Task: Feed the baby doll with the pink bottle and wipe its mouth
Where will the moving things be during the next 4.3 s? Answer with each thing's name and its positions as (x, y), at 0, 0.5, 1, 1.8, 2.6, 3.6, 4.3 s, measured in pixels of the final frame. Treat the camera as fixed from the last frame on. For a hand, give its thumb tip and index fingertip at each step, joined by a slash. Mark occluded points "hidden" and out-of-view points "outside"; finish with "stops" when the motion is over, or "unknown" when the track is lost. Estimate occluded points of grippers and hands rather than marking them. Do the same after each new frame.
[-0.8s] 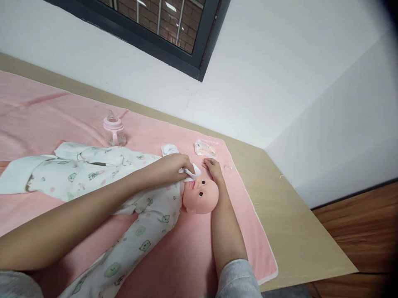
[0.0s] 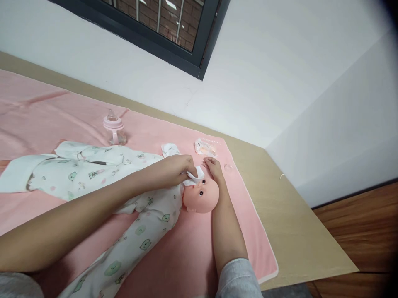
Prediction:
white wipe: (195, 175) (194, 174) (188, 178) (189, 182) (188, 175) (193, 169) (194, 176)
left hand: (184, 175)/(196, 182) (190, 174)/(193, 180) (182, 176)/(186, 184) (185, 183)/(179, 182) (187, 176)/(183, 180) (189, 169)/(195, 174) (187, 176)/(195, 182)

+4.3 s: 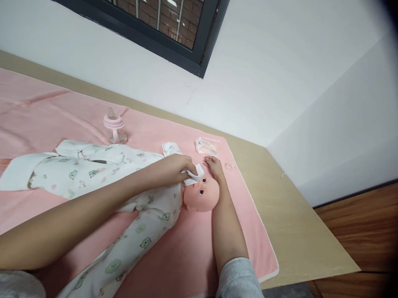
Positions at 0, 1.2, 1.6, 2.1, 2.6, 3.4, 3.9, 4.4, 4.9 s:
white wipe: (195, 175) (176, 145) (181, 152) (218, 148) (215, 147) (211, 147) stops
pink baby bottle: (115, 127) (115, 127) (115, 127) (115, 127) (111, 126) (113, 127) (114, 126) (113, 128) (147, 115)
clear bottle cap: (229, 166) hidden hidden hidden hidden hidden (231, 159) (229, 168) (242, 145)
left hand: (187, 175)/(196, 181) (176, 149)/(180, 148) (179, 149)/(178, 148) (127, 104)/(128, 101) (111, 127)/(106, 112) (112, 133)/(109, 120) (114, 133)/(116, 116) (115, 132)/(116, 118) (148, 126)/(153, 100)
right hand: (206, 158)/(205, 158) (203, 155)/(192, 156) (199, 157)/(185, 158) (225, 152)/(220, 150) (218, 147)/(219, 143) (214, 151)/(218, 145) (230, 159)/(231, 154) (226, 167)/(237, 163) (233, 145)/(247, 140)

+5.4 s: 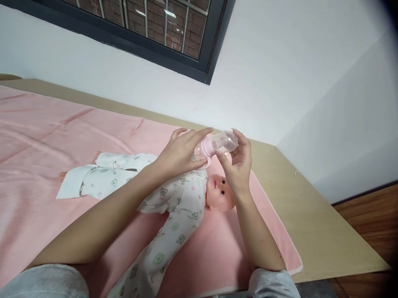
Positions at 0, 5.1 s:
pink baby bottle: (204, 149) (243, 161)
clear bottle cap: (227, 141) (251, 155)
right hand: (219, 153)/(235, 128) (248, 159)/(264, 154)

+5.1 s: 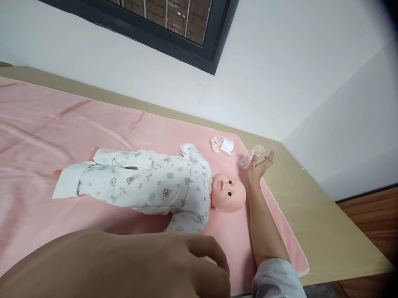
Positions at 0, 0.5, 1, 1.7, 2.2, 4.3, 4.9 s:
pink baby bottle: (249, 159) (251, 157) (250, 157) (219, 148) (209, 149) hidden (144, 145)
clear bottle cap: (258, 152) (258, 151) (258, 151) (236, 136) (228, 142) (244, 165) hidden
right hand: (255, 156)/(272, 152) (247, 157)/(269, 150) (248, 156)/(267, 154) (219, 156)/(227, 136) (222, 157)/(246, 125) (248, 160)/(253, 160) (250, 157)/(249, 153)

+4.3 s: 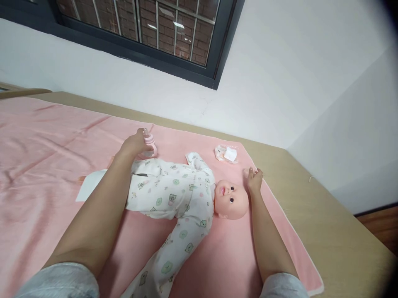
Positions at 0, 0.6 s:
right hand: (251, 168)/(256, 168) (253, 165)/(252, 161)

